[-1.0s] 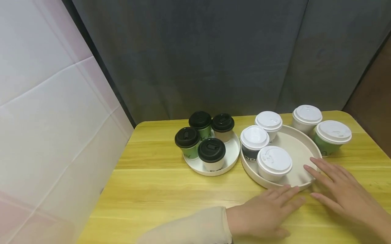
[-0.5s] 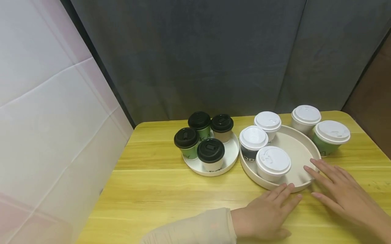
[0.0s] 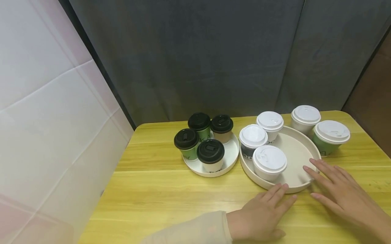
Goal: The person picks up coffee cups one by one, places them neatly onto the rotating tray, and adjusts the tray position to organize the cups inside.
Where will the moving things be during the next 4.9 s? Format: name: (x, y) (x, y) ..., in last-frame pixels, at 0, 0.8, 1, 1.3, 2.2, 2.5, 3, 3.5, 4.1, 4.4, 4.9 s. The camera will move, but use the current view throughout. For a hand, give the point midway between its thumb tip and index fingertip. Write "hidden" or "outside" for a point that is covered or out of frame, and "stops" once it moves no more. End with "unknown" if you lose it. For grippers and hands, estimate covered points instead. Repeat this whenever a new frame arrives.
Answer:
white paper cup with white lid: (269, 163) (261, 158) (259, 156) (256, 153) (253, 148) stops
navy cup with white lid: (252, 142) (254, 133) (255, 131) (257, 129) (262, 127) stops
white lettered cup with white lid: (270, 126) (277, 127) (279, 127) (282, 128) (288, 130) stops
left hand: (282, 214) (268, 204) (264, 200) (260, 196) (250, 189) (247, 187) (246, 185) (261, 181) (288, 165) (301, 159) (304, 153)
right hand: (297, 181) (292, 180) (291, 180) (290, 180) (287, 181) (286, 181) (286, 180) (297, 159) (319, 129) stops

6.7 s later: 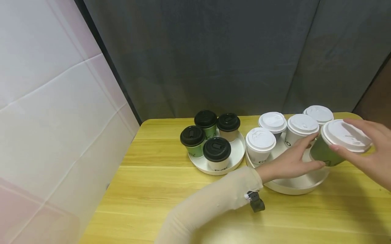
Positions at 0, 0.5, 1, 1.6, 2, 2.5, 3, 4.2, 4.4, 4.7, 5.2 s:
green cup with white lid: (339, 143) (331, 147) (313, 155) (301, 158) (295, 161) (288, 164) (285, 165) (281, 167) stops
left hand: (312, 146) (304, 150) (286, 159) (275, 162) (270, 165) (265, 168) (262, 171) (259, 173) (258, 172) (252, 172) (258, 193)
right hand: (329, 131) (320, 137) (302, 150) (289, 154) (283, 157) (277, 161) (274, 163) (269, 163) (270, 162) (280, 157) (294, 162)

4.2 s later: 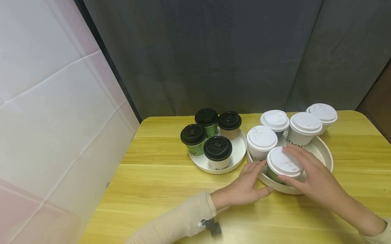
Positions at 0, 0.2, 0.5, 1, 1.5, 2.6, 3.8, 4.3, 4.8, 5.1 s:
green cup with white lid: (283, 167) (284, 167) (284, 167) (284, 167) (284, 167) (281, 165) (267, 155) (264, 151) stops
white paper cup with white lid: (261, 144) (261, 144) (261, 144) (261, 144) (261, 144) (261, 142) (266, 128) (269, 125) stops
navy cup with white lid: (275, 123) (275, 123) (275, 123) (275, 123) (275, 123) (277, 124) (292, 126) (296, 128) stops
white lettered cup with white lid: (304, 129) (304, 129) (304, 129) (304, 129) (304, 129) (308, 131) (319, 142) (322, 146) stops
left hand: (260, 172) (260, 172) (253, 171) (260, 193) (290, 213) (289, 215) (262, 195) (257, 190) (255, 188) (255, 187)
right hand: (271, 163) (272, 162) (282, 157) (297, 162) (299, 181) (306, 186) (296, 191) (288, 196) (288, 196) (291, 190)

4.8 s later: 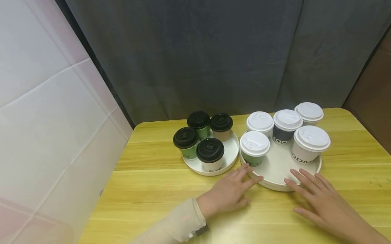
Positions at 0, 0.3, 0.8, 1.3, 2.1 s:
left hand: (248, 188) (248, 187) (258, 182) (270, 175) (289, 157)
right hand: (280, 194) (282, 187) (304, 144) (312, 110) (297, 110)

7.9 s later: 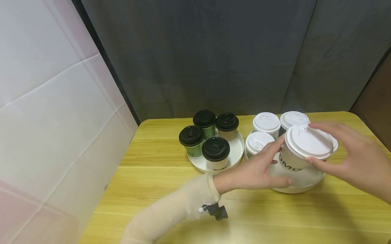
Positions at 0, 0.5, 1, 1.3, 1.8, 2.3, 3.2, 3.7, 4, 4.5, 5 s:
white paper cup with white lid: (304, 148) (303, 157) (299, 163) (297, 165) (293, 166) (292, 167) stops
left hand: (281, 154) (280, 165) (277, 172) (275, 174) (272, 175) (270, 174) (269, 174) unknown
right hand: (298, 144) (297, 155) (293, 162) (289, 163) (285, 164) (283, 164) (280, 165) (280, 165) (280, 166) (288, 167) (301, 170)

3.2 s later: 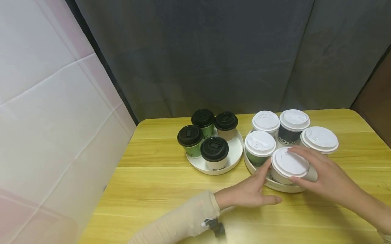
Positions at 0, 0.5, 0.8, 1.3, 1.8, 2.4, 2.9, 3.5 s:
white lettered cup with white lid: (318, 144) (318, 144) (318, 144) (318, 144) (318, 144) (318, 144) (318, 144) (328, 154)
right hand: (280, 165) (279, 165) (280, 165) (288, 167) (301, 170) (301, 182) (300, 188) (299, 190)

